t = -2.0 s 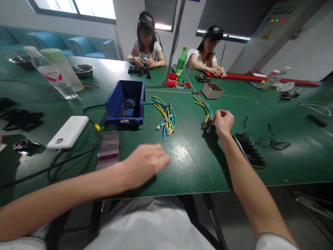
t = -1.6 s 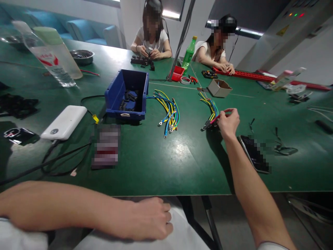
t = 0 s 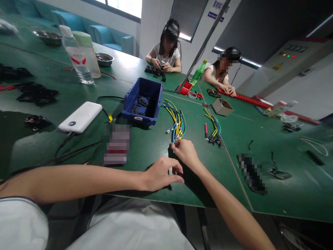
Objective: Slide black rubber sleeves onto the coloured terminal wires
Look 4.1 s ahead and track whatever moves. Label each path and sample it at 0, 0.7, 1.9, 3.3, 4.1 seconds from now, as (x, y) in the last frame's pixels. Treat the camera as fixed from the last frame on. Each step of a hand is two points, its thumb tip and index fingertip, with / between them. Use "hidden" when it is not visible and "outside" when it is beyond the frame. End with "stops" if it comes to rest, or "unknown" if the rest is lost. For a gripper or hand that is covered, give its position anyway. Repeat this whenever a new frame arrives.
blue terminal wire: (175, 134) (187, 137) (189, 143) (193, 137) (193, 136)
black rubber sleeve: hidden (170, 150) (163, 153) (168, 148) (163, 148)
left hand: (185, 183)/(182, 177) (174, 151)/(172, 151) (168, 156)/(169, 156) (173, 149)/(169, 149) (173, 149)/(171, 147)
right hand: (172, 144)/(175, 150) (181, 143)/(182, 141) (177, 149)/(178, 148) (191, 135)/(194, 135) (190, 136)/(194, 135)

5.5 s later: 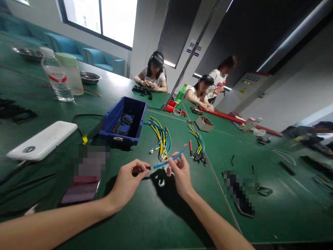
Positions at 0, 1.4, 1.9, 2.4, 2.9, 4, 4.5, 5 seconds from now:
left hand: (149, 169)/(145, 173) (149, 170)/(143, 173) (149, 170)/(144, 173) (149, 170)/(143, 175) (150, 171)/(147, 173) (130, 124)/(128, 122) unknown

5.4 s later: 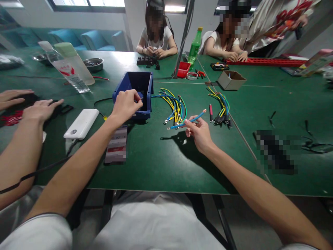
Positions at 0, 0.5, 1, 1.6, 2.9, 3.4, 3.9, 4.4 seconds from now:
blue terminal wire: (188, 122) (190, 123) (187, 125) (185, 127) (184, 127) (183, 128) stops
black rubber sleeve: hidden (158, 131) (159, 133) (159, 134) (159, 134) (160, 136) stops
left hand: (141, 101)/(141, 101) (158, 133)/(162, 131) (159, 135)/(163, 132) (159, 136)/(163, 134) (160, 137)/(163, 133) (161, 138)/(164, 134) (162, 139)/(165, 135) (163, 140)/(167, 136)
right hand: (185, 120)/(190, 121) (186, 122)/(191, 122) (181, 125)/(188, 125) (179, 128)/(186, 128) (177, 130)/(184, 128) (176, 131)/(183, 128) (175, 131)/(181, 129) (174, 132)/(181, 130)

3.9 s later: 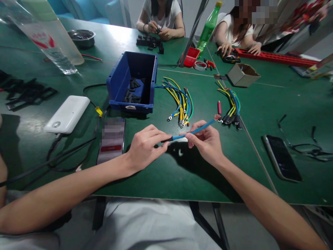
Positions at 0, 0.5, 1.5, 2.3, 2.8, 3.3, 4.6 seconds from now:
blue terminal wire: (194, 133) (194, 132) (192, 132) (189, 130) (196, 121) (247, 97) (238, 105)
black rubber sleeve: (167, 140) (168, 140) (168, 142) (171, 143) (182, 137) (231, 113) (230, 119)
left hand: (168, 142)/(173, 138) (170, 144)/(174, 139) (171, 145)/(175, 140) (172, 149)/(175, 143) (174, 141)/(179, 138) (143, 94)/(142, 91) (141, 98)/(145, 93)
right hand: (185, 135)/(193, 131) (184, 136)/(191, 133) (182, 136)/(189, 134) (183, 134)/(185, 131) (195, 122)/(190, 117) (245, 100)/(240, 92) (246, 108)/(248, 110)

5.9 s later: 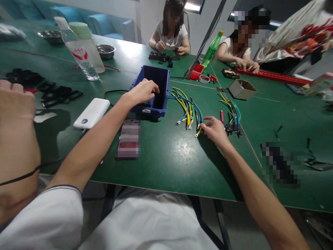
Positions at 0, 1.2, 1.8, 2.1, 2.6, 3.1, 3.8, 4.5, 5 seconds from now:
green-yellow terminal wire: (198, 117) (217, 114) (214, 112) (210, 112) (215, 116) (217, 117) (216, 118) (223, 117) (223, 118)
black rubber sleeve: (156, 92) (173, 129) (177, 139) (175, 138) (176, 137) (178, 138) stops
left hand: (153, 95)/(159, 94) (177, 132)/(177, 130) (182, 137)/(182, 137) (182, 140)/(181, 135) (181, 139)/(181, 137) (183, 140)/(182, 138) stops
right hand: (200, 125)/(202, 120) (202, 124)/(210, 119) (194, 129)/(200, 125) (191, 131)/(198, 128) (195, 131)/(202, 130) (198, 131)/(204, 131) (195, 133)/(200, 133) (195, 134)/(202, 134) (194, 136)/(200, 135)

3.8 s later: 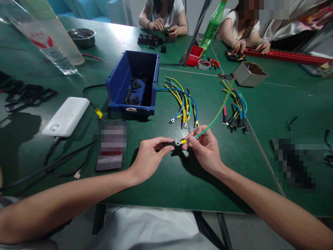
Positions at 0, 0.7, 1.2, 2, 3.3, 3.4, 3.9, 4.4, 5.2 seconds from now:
green-yellow terminal wire: (217, 116) (227, 116) (227, 116) (231, 129) (222, 125) (221, 125) (224, 124) (223, 123) (220, 123)
right hand: (189, 138)/(197, 136) (189, 140)/(199, 138) (187, 142)/(197, 139) (184, 144)/(192, 142) (181, 146)/(188, 145) (181, 146)/(189, 145) (182, 143)/(190, 141) stops

